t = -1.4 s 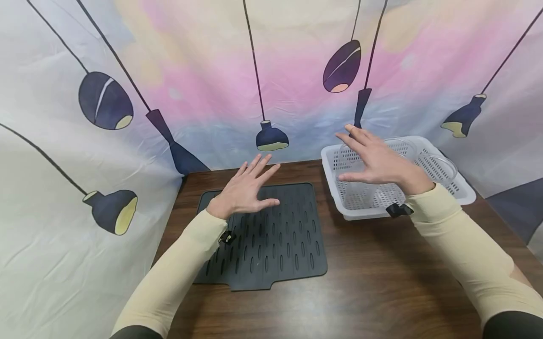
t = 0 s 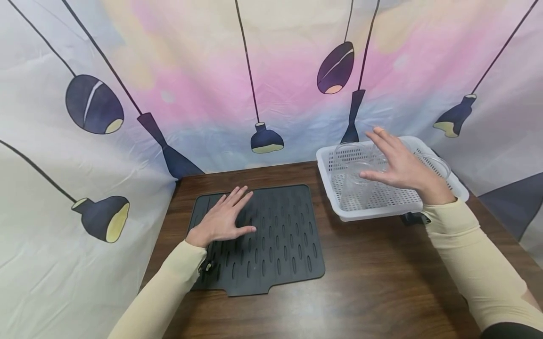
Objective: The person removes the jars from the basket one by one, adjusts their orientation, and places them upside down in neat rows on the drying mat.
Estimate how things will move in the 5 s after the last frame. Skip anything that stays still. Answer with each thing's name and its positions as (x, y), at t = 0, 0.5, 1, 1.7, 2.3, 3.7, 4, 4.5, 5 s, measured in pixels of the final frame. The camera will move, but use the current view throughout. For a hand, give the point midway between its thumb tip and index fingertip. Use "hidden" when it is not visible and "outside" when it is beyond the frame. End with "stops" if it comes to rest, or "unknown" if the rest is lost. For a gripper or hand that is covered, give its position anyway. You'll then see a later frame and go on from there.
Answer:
left hand: (247, 211) (240, 221) (238, 224) unknown
right hand: (359, 153) (368, 153) (372, 156) (380, 155) (383, 161) (381, 174) (379, 176) stops

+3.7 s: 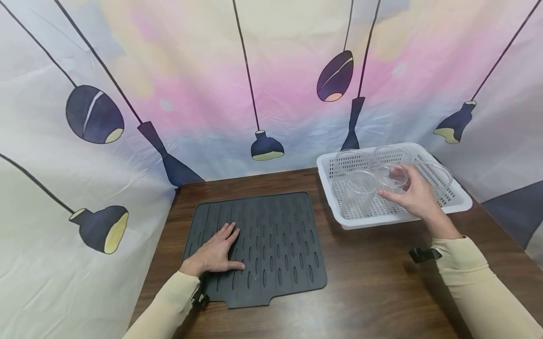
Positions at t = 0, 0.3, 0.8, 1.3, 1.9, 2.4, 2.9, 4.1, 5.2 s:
clear plastic jar: (389, 189) (389, 189) (389, 189) (388, 189) (390, 187) (392, 185) (396, 181) (398, 169) (381, 156)
right hand: (382, 180) (381, 182) (380, 184) (380, 185) (382, 183) (385, 180) (388, 174) (389, 156) (373, 143)

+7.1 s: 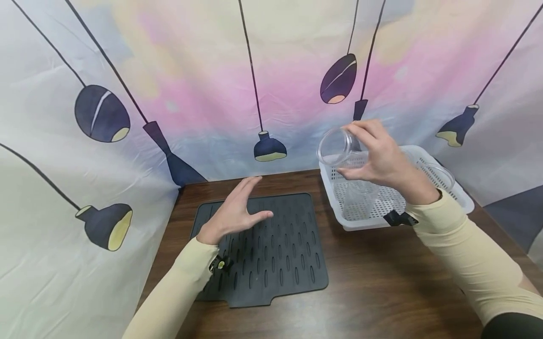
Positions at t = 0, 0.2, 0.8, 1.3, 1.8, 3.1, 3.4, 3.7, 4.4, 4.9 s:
clear plastic jar: (346, 157) (342, 160) (331, 165) (327, 168) (320, 172) (313, 176) (313, 176) stops
left hand: (261, 195) (265, 190) (272, 182) (278, 176) (280, 175) (287, 176) (288, 177) (287, 176) (285, 175) (281, 174)
right hand: (335, 150) (329, 154) (317, 161) (310, 167) (302, 171) (294, 177) stops

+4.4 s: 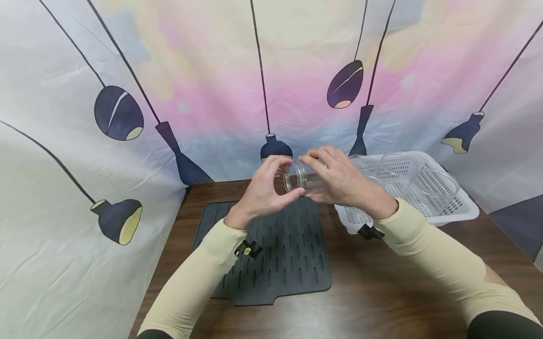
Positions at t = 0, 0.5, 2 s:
left hand: (292, 176) (288, 175) (279, 173)
right hand: (297, 179) (300, 177) (350, 150)

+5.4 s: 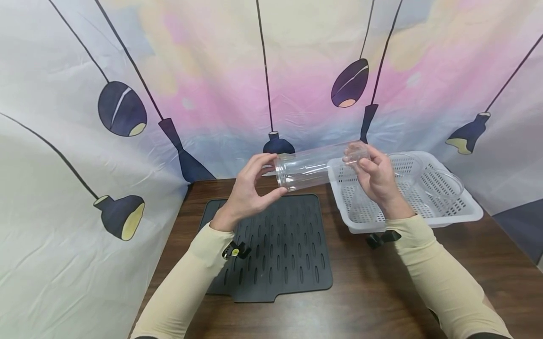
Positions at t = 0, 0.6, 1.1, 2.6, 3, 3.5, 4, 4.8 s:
clear plastic jar: (322, 165) (330, 162) (332, 160) (332, 158) (329, 158) (325, 160) (322, 162) (317, 167)
left hand: (275, 173) (260, 188) (250, 216) (246, 243) (245, 247) unknown
right hand: (348, 152) (356, 149) (357, 146) (357, 145) (354, 145) (348, 146) (339, 147) (327, 151)

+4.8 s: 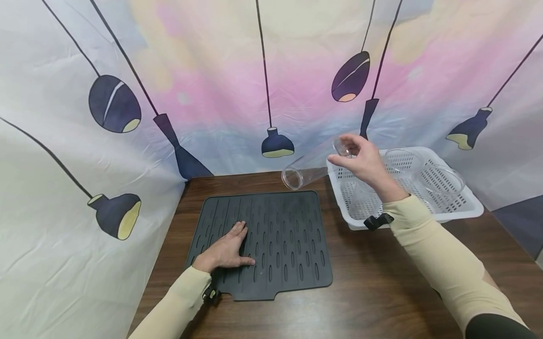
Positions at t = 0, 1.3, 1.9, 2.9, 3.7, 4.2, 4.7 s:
clear plastic jar: (317, 164) (309, 169) (305, 174) (302, 180) (300, 183) stops
right hand: (327, 148) (309, 153) (301, 157) (293, 161) (288, 165) stops

